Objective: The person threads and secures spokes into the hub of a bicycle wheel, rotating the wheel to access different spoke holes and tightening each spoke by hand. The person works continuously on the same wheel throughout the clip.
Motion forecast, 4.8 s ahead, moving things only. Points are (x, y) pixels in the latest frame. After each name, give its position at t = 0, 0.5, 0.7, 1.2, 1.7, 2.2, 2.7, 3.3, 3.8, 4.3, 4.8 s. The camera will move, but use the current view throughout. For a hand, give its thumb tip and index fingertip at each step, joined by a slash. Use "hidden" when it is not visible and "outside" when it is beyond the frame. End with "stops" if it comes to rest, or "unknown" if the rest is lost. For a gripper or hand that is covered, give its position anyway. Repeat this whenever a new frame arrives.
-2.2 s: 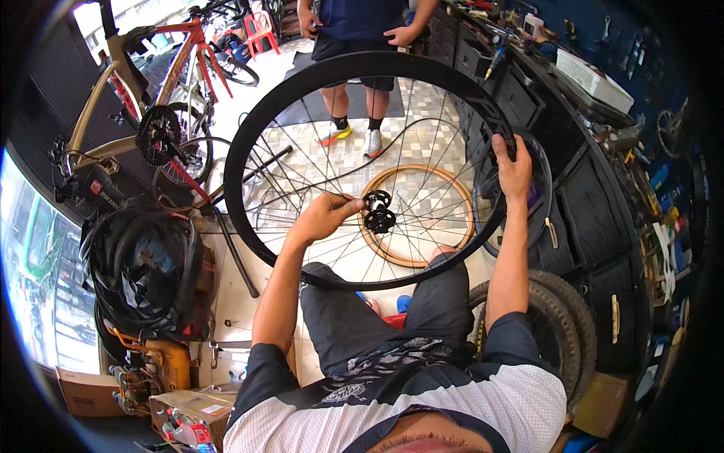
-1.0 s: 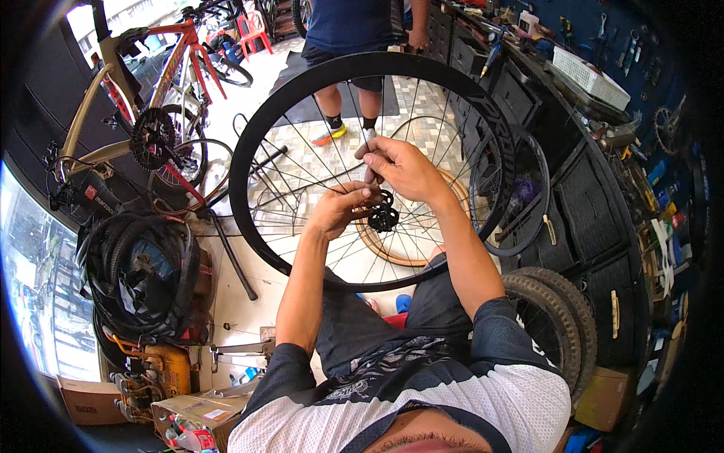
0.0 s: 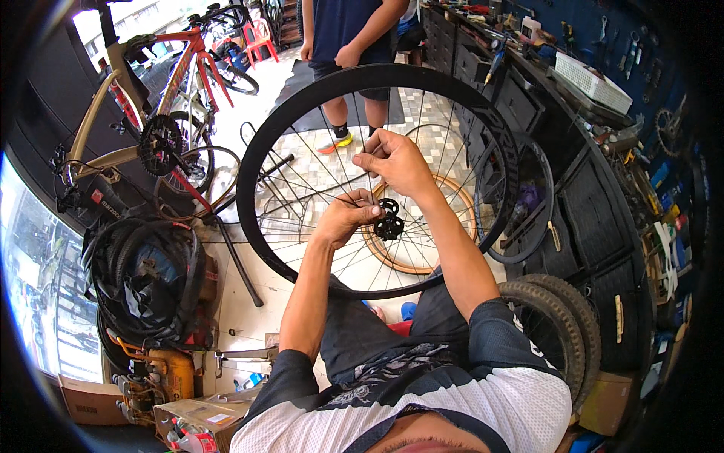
left hand: (378, 209)/(376, 205) (375, 206)/(376, 206) (376, 208)/(377, 208) (383, 208)/(380, 208) (377, 211)/(378, 208) (379, 210)/(378, 210) (380, 211)/(379, 211) (377, 206)/(378, 210) (378, 203)/(377, 196) (371, 216)/(355, 204) (391, 224)/(379, 221)
right hand: (355, 158)/(363, 158) (355, 142)/(354, 134) (346, 106)/(352, 101) (358, 95)/(354, 99) (355, 97)/(350, 101) (354, 98)/(349, 103) (357, 95)/(350, 102) (431, 132)/(430, 126) (410, 146)/(406, 145) (398, 148)/(397, 149) (398, 151)/(397, 149)

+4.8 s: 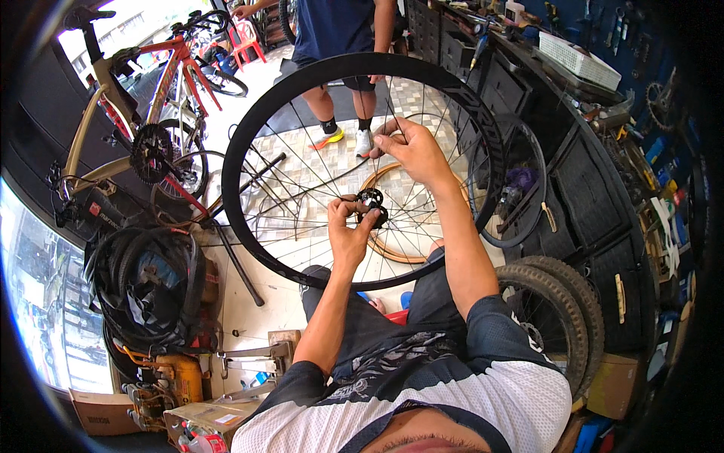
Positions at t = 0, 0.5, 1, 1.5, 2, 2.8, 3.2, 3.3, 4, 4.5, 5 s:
thin black spoke: (387, 136) (409, 112) (408, 115) (412, 119) stops
right hand: (377, 139)/(376, 138) (389, 79)/(384, 81) (391, 79)/(389, 87) (394, 85)/(391, 91) (396, 86)/(392, 93) (395, 83)/(394, 93) (395, 82)/(395, 95) (394, 83)/(395, 95) (392, 85)/(393, 89) stops

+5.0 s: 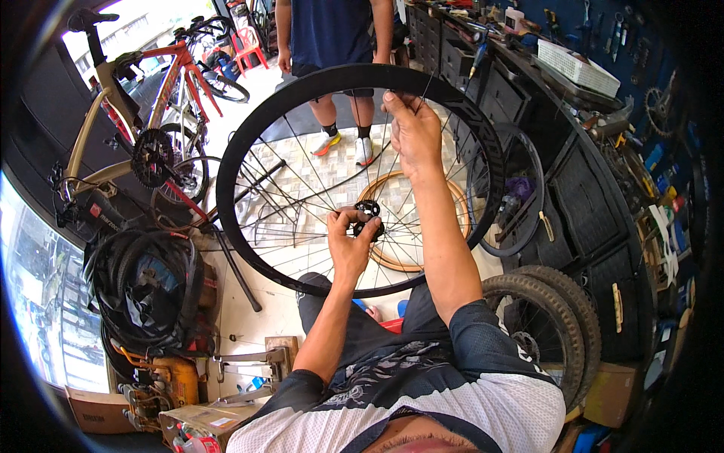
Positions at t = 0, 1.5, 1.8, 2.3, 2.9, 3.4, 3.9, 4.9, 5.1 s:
thin black spoke: (409, 127) (418, 181) (417, 261) (406, 293) (400, 301) (391, 289) (383, 265) (386, 242) (384, 228)
left hand: (379, 222)/(365, 220) (351, 210)/(338, 218) (344, 197)/(334, 201) (353, 207)/(356, 214) (354, 221)/(356, 215) (359, 231)/(358, 222) (355, 236)/(364, 236) (352, 220)/(360, 222) (353, 215)/(359, 217)
right hand: (388, 91)/(390, 99) (391, 169)/(395, 144) (399, 239)/(393, 215) (385, 265)/(381, 245) (390, 285)/(384, 260) (380, 290)/(374, 262) (359, 268)/(364, 258) (365, 245)/(368, 235) (371, 236)/(372, 211)

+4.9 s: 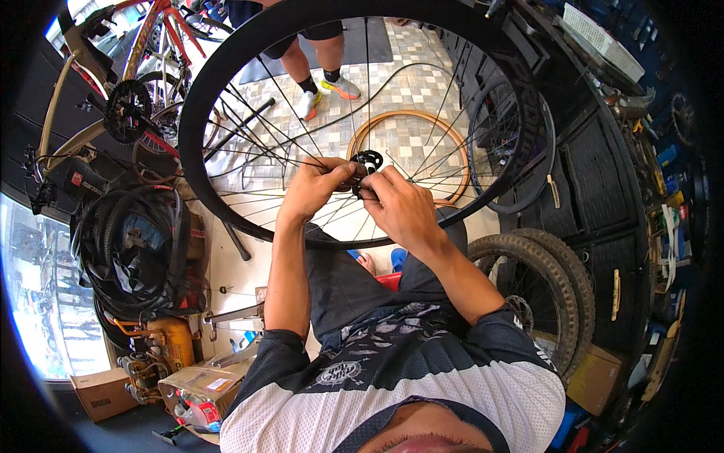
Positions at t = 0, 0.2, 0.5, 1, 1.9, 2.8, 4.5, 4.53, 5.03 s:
thin black spoke: (390, 195) (391, 180) (439, 151) (391, 136) (385, 135) (385, 153) (430, 126) (427, 124) (377, 84)
left hand: (351, 167)/(359, 169) (352, 161)/(359, 163) (352, 158)/(359, 155) (352, 159)/(360, 155) (352, 159)/(360, 156) (351, 157)/(359, 153) (348, 140)/(354, 139) stops
right hand: (365, 197)/(370, 185) (376, 189)/(377, 159) (423, 156)/(411, 136) (393, 149)/(387, 144) (390, 143)/(382, 141) (390, 159)/(377, 144) (481, 98)/(476, 96) (473, 96)/(469, 93) (347, 65)/(342, 66)

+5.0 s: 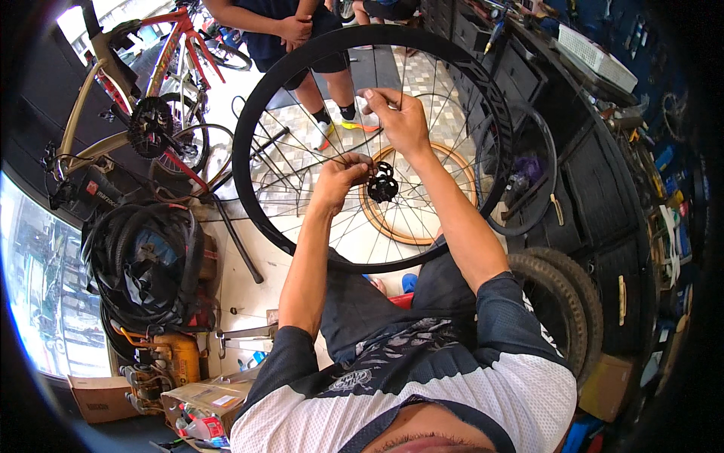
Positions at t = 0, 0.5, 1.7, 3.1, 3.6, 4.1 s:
black deep-rim bicycle wheel: (376, 165) (376, 165) (376, 165) (381, 175) stops
thin black spoke: (391, 113) (378, 106) (381, 112) (372, 130) stops
left hand: (366, 166)/(370, 164) (366, 168)/(370, 165) (374, 166)/(376, 166) (330, 69)/(330, 60) (334, 78)/(337, 66) (335, 80)/(339, 69)
right hand: (365, 96)/(360, 96) (363, 87)/(358, 66) (384, 90)/(375, 79) (374, 127)/(376, 119) (367, 137)/(363, 104) (370, 141)/(363, 110)

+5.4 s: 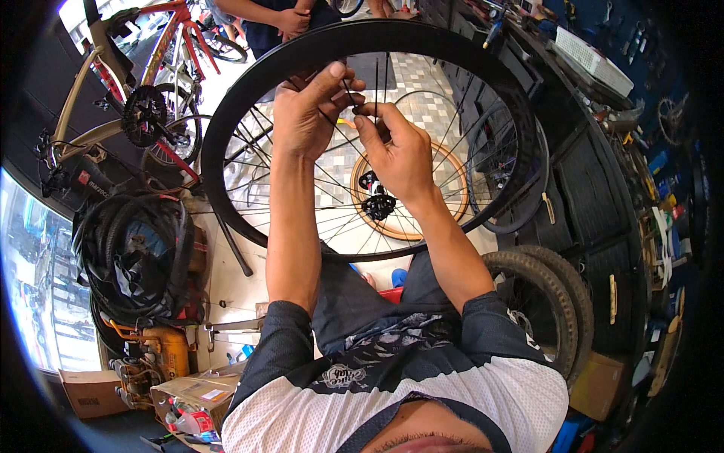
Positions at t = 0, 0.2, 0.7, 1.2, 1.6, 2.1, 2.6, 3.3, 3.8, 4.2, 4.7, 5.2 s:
left hand: (336, 68)/(338, 63) (334, 66)/(338, 60) (337, 70)/(342, 65) (338, 68)/(348, 55) (339, 68)/(339, 57) (330, 70)/(343, 58) (337, 67)/(348, 63) (347, 66)/(345, 55) (339, 65)/(345, 55) (335, 61)/(341, 56) (446, 292)/(489, 255) (497, 379)/(560, 365)
right hand: (359, 123)/(363, 115) (358, 124)/(363, 115) (360, 124)/(365, 116) (362, 124)/(368, 117) (360, 122)/(366, 116) (362, 120)/(367, 112) (363, 118)/(368, 111) (361, 117)/(368, 115) (362, 112)/(367, 109) (357, 109)/(363, 107) stops

